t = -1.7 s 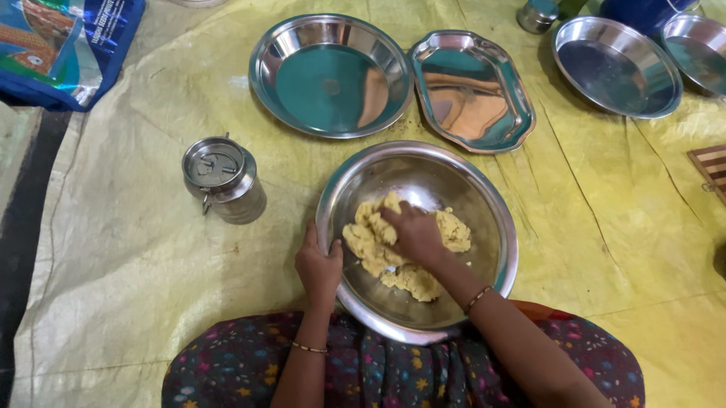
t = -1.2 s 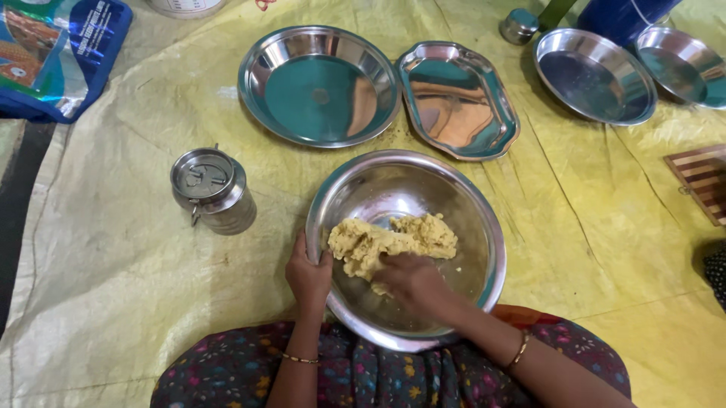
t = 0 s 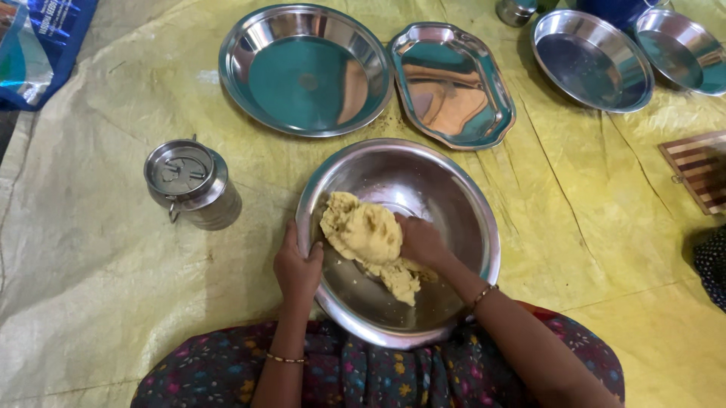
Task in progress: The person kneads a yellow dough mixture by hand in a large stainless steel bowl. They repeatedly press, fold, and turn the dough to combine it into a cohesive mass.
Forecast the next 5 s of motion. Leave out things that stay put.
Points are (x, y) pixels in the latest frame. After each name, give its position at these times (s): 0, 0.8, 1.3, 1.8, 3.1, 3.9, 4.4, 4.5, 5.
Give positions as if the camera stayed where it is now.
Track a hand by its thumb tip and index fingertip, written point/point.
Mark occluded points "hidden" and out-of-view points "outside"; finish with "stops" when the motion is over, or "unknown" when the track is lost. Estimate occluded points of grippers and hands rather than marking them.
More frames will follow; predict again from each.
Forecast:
yellow dough: (370, 243) (378, 251) (376, 257) (371, 245) (401, 253) (396, 219) (399, 242) (402, 243) (377, 241)
left hand: (319, 243)/(290, 220) (315, 245)/(288, 221) (314, 244)/(288, 221) (317, 246)/(288, 222) (314, 240)/(295, 224) (320, 235)/(298, 217) (319, 235)/(299, 220) (319, 235)/(299, 219) (321, 235)/(311, 218)
right hand: (384, 244)/(391, 217) (421, 243)/(416, 225) (357, 267)/(359, 215) (369, 255)/(366, 206) (364, 321)/(348, 299) (351, 244)/(332, 215) (387, 313)/(366, 293) (393, 292)/(381, 281) (424, 209)/(417, 211)

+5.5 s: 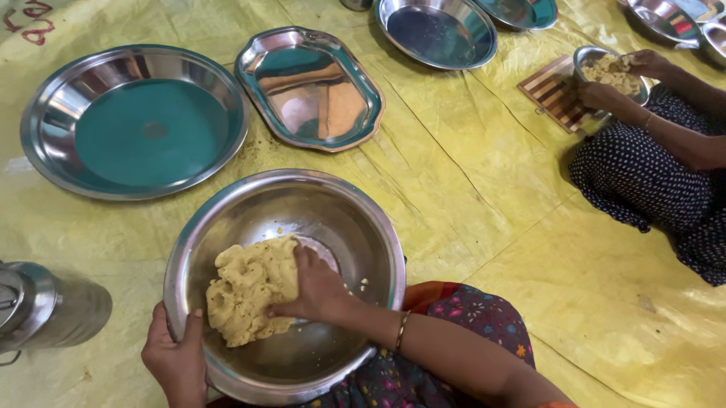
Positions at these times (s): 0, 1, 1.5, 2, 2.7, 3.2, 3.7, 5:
yellow dough: (256, 289) (270, 281) (264, 282) (270, 279) (271, 275) (272, 272) (265, 281) (265, 279)
left hand: (197, 311)/(179, 295) (190, 315)/(170, 298) (191, 317)/(170, 299) (192, 317)/(166, 301) stops
right hand: (270, 315)/(298, 245) (301, 244)/(312, 194) (320, 224)/(318, 224) (292, 250)/(285, 247) (342, 279)/(340, 276) (352, 284)/(343, 280) (328, 274)/(322, 271) (327, 285)/(319, 278)

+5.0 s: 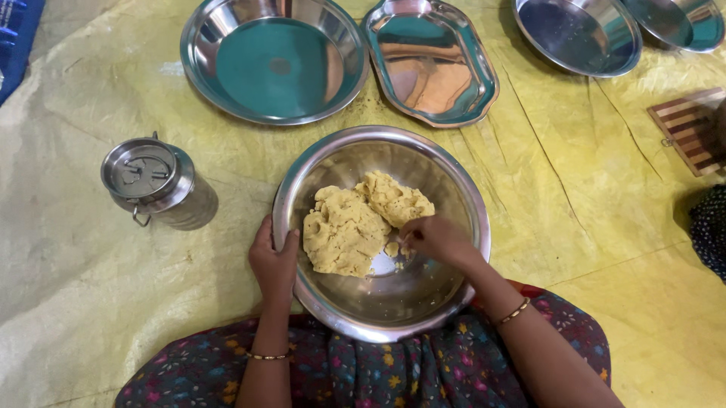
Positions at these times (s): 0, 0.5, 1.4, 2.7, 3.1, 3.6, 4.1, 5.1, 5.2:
right hand: (414, 245)/(407, 238) (402, 289)/(373, 285) (401, 298)/(376, 291) (368, 263)/(349, 233) (385, 284)/(360, 260) (381, 275)/(374, 269) (377, 264)/(366, 262) (371, 274)/(369, 262) (371, 275)/(369, 262)

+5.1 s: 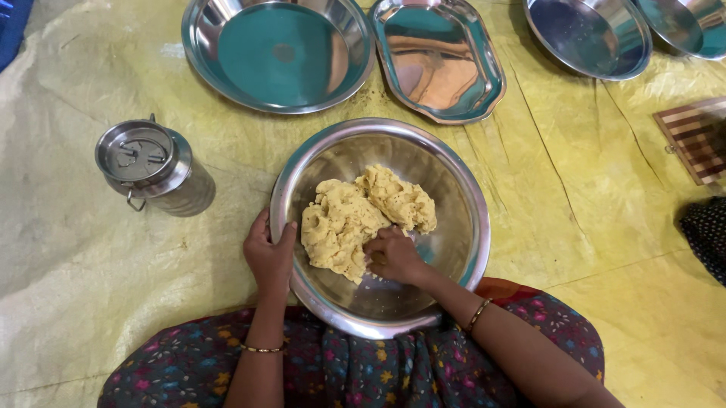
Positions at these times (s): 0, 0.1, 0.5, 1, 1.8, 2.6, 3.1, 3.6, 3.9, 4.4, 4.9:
right hand: (370, 268)/(369, 255) (370, 269)/(369, 255) (377, 251)/(381, 246) (385, 232)/(379, 236) (417, 203)/(420, 203) (380, 270)/(367, 266) (401, 245)/(398, 238) (368, 274)/(349, 263) (390, 275)/(379, 269) (406, 179)/(411, 161) (362, 205)/(364, 192)

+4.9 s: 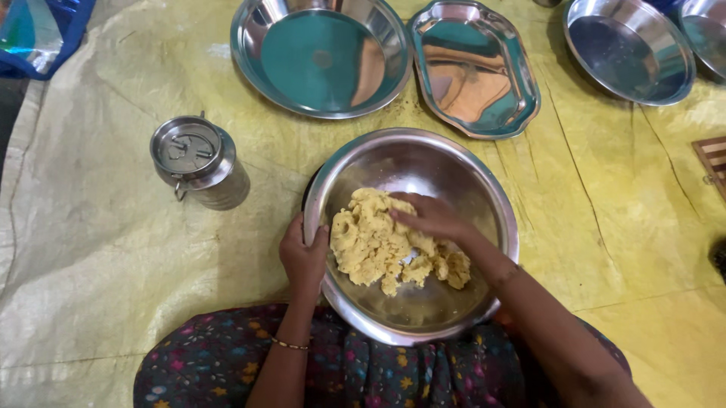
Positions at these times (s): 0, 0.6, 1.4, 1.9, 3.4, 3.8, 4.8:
yellow dough: (383, 240) (393, 251) (382, 235) (403, 222) (388, 254) (391, 255) (390, 237)
right hand: (392, 211)/(392, 198) (440, 260)/(438, 240) (383, 246)/(383, 216) (414, 224)/(415, 191) (408, 291)/(400, 252) (391, 320)/(379, 258) (393, 231)/(399, 196)

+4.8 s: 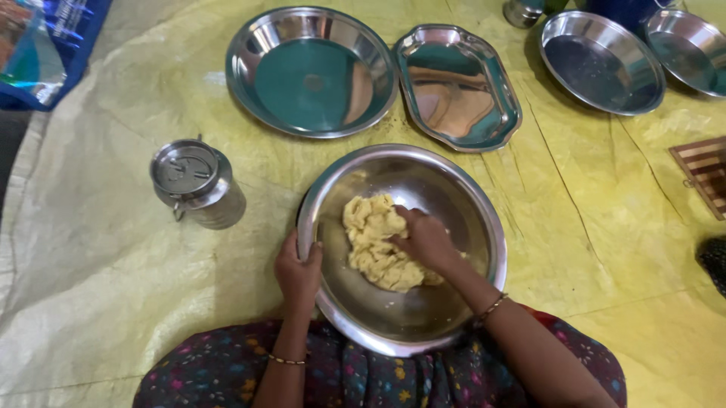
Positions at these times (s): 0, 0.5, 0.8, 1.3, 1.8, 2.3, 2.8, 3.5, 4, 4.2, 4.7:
yellow dough: (383, 246) (387, 248) (395, 258) (398, 261) (396, 256) (397, 258) (395, 258) (392, 257) (387, 257) (379, 251) (383, 248)
right hand: (386, 241)/(391, 207) (391, 301)/(373, 276) (428, 219)/(426, 211) (441, 213)/(436, 210) (432, 218)/(435, 214) (435, 219)/(443, 212) (434, 215)/(439, 208) (401, 216)/(403, 215) (402, 243)/(402, 221) (393, 311)/(395, 252) (398, 262)/(399, 237)

